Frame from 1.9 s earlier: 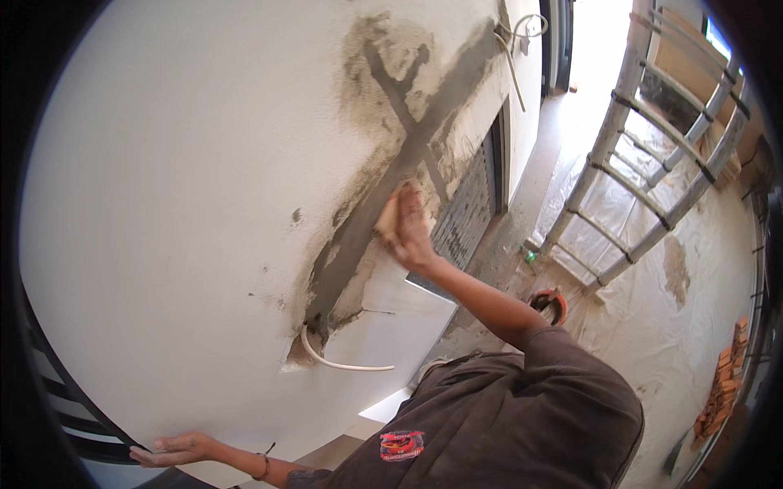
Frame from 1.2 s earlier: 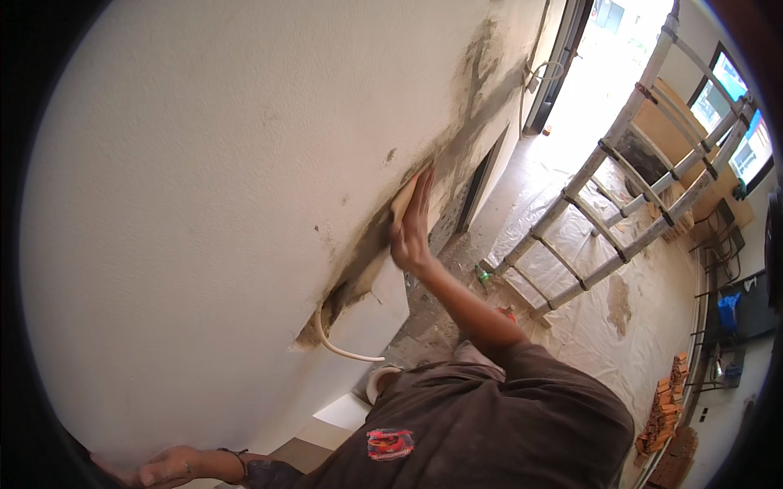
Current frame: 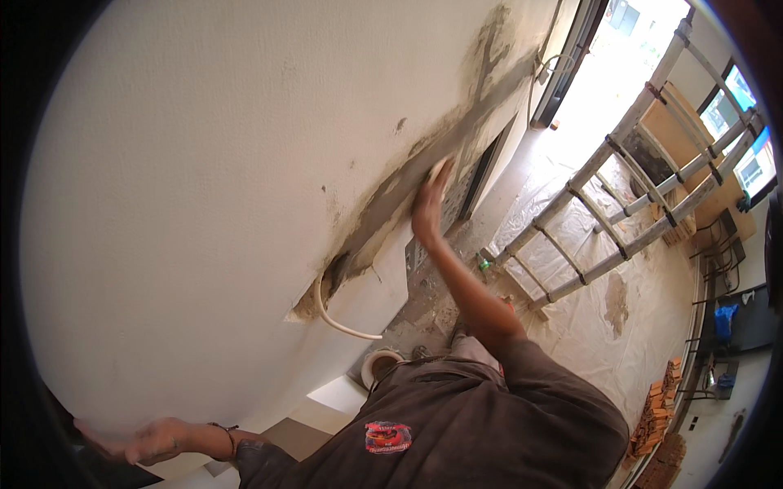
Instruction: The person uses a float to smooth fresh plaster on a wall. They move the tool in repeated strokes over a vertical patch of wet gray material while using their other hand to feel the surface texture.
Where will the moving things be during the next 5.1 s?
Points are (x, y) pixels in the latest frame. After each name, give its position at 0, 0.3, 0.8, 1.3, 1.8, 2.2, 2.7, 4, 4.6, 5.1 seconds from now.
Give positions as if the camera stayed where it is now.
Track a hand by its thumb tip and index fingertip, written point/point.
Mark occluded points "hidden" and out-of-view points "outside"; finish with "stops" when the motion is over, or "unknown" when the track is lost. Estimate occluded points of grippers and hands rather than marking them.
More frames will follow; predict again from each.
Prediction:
tan and red flat smoothing float: (436, 175) (403, 220) (449, 158) (422, 166) (389, 176) (411, 148) (429, 192) (501, 317) (480, 318) (480, 307)
left hand: (133, 467)/(76, 412) (137, 470)/(79, 415) (131, 466)/(74, 410) (120, 455)/(72, 407) unknown
right hand: (414, 191)/(443, 163) (395, 228)/(418, 194) (443, 164)/(459, 148) unknown

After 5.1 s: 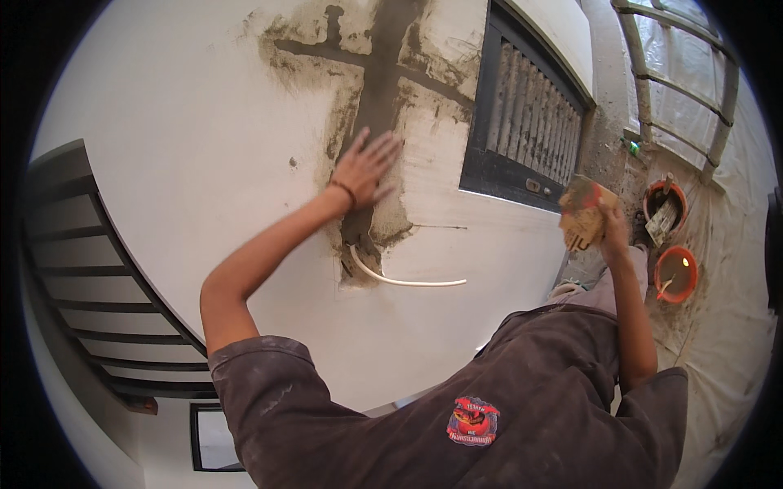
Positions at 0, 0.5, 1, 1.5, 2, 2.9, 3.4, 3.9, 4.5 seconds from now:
tan and red flat smoothing float: (586, 211) (556, 217) (539, 190) (547, 207) (547, 272) (565, 288) (548, 285) stops
left hand: (395, 183)/(400, 144) (373, 166)/(365, 125) (349, 172)/(335, 131) (347, 227)/(329, 185) unknown
right hand: (602, 200)/(598, 192) (567, 199)/(562, 195) (546, 167)/(543, 165) (555, 183)/(552, 180) (557, 252)/(552, 243) (580, 271)/(572, 257) (562, 270)/(556, 258) (571, 268)/(565, 258) (567, 271)/(560, 263)

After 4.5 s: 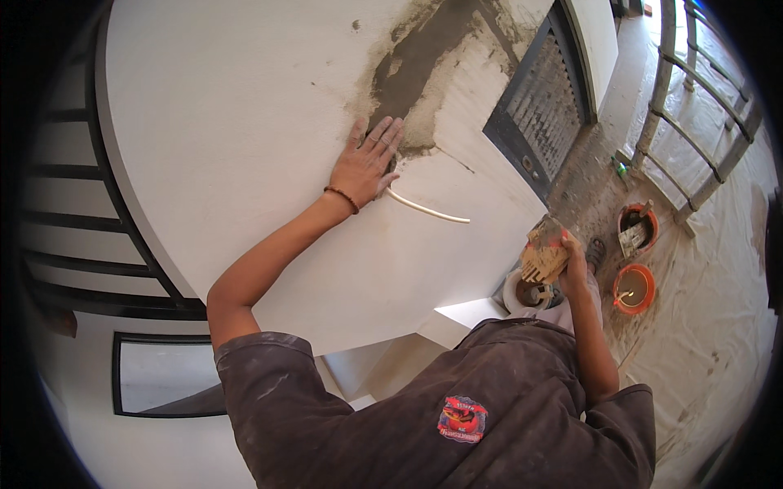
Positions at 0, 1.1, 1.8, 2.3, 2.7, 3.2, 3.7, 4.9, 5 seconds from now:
tan and red flat smoothing float: (544, 251) (399, 137) (446, 121) (405, 142) (423, 105) (433, 103) (412, 92) (462, 83) (470, 67)
left hand: (398, 176)/(401, 133) (168, 238)/(134, 235) (173, 242)/(144, 224) (163, 255)/(147, 224) (159, 263)/(150, 226) stops
right hand: (564, 239)/(556, 232) (377, 161)/(377, 125) (423, 141)/(428, 102) (391, 160)/(389, 123) (406, 141)/(404, 103) (411, 129)/(414, 91) (403, 116)/(400, 78) (447, 99)/(448, 71) (450, 79)/(457, 52)

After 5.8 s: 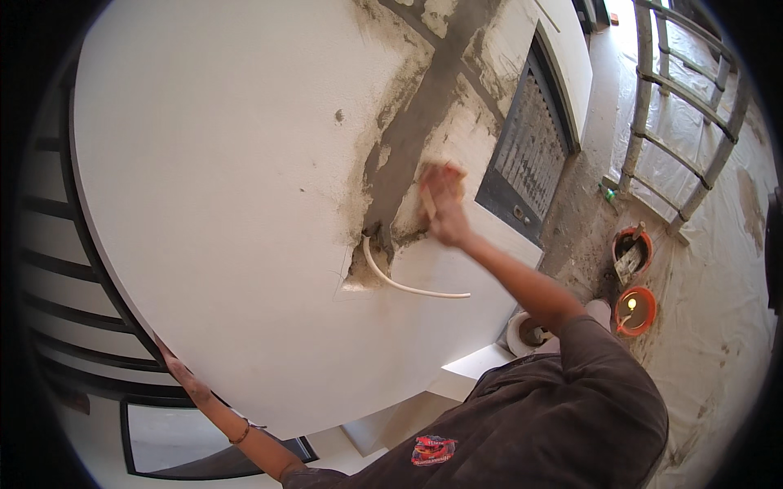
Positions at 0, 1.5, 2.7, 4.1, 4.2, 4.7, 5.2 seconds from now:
tan and red flat smoothing float: (440, 187) (367, 16) (400, 40) (416, 41) outside (426, 1) (415, 65)
left hand: (165, 367)/(157, 326) (109, 265)/(113, 278) (100, 272)/(113, 290) (99, 272)/(116, 292) (104, 259)/(120, 281) (103, 266)/(119, 287) (99, 268)/(119, 290)
right hand: (412, 202)/(415, 167) (347, 47)/(343, 11) (380, 58)/(361, 26) (412, 50)/(392, 23) (428, 5)/outside (409, 28)/outside (421, 62)/(396, 42)

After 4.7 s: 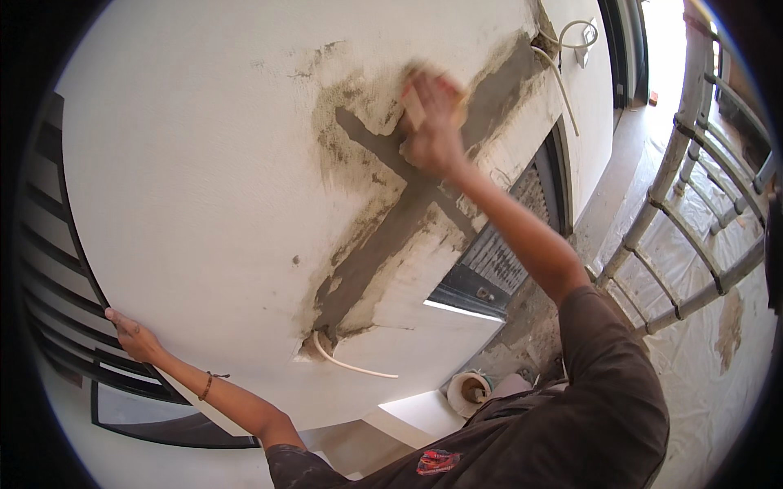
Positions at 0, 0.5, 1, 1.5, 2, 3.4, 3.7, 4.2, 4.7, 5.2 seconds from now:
tan and red flat smoothing float: (433, 99) (399, 178) (426, 176) (467, 96) (461, 87) (549, 99) (478, 105) (528, 64) (540, 98) (507, 105)
right hand: (404, 131)/(404, 93) (407, 172)/(384, 150) (423, 183)/(395, 166) (445, 126)/(435, 95) (436, 121)/(435, 85) (520, 100)/(533, 86) (474, 131)/(464, 100) (509, 75)/(513, 52) (500, 101)/(516, 80) (494, 119)/(500, 89)

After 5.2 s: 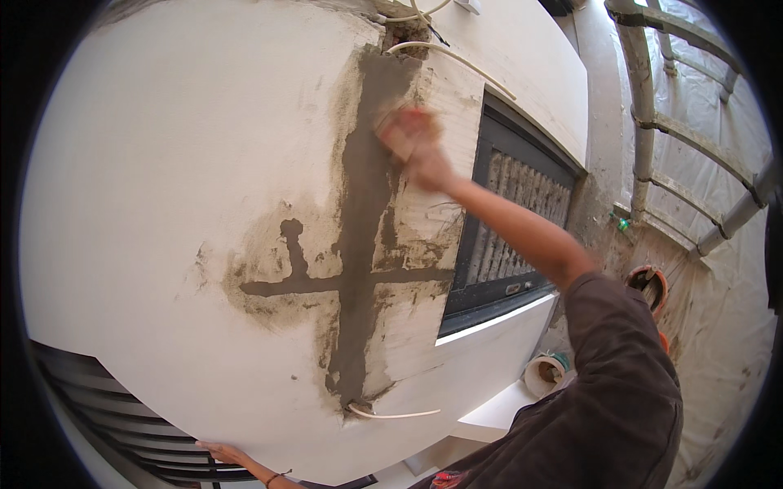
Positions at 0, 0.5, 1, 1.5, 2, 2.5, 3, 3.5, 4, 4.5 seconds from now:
tan and red flat smoothing float: (407, 131) (449, 108) (459, 102) (431, 117) (428, 116) (446, 117) (442, 129) (417, 135) (441, 112) (430, 140)
right hand: (407, 152)/(387, 124) (430, 117)/(434, 92) (427, 126)/(423, 100) (424, 128)/(415, 106) (411, 132)/(413, 104) (421, 130)/(418, 103) (429, 139)/(422, 113) (410, 151)/(403, 123) (423, 127)/(416, 102) (418, 145)/(408, 117)

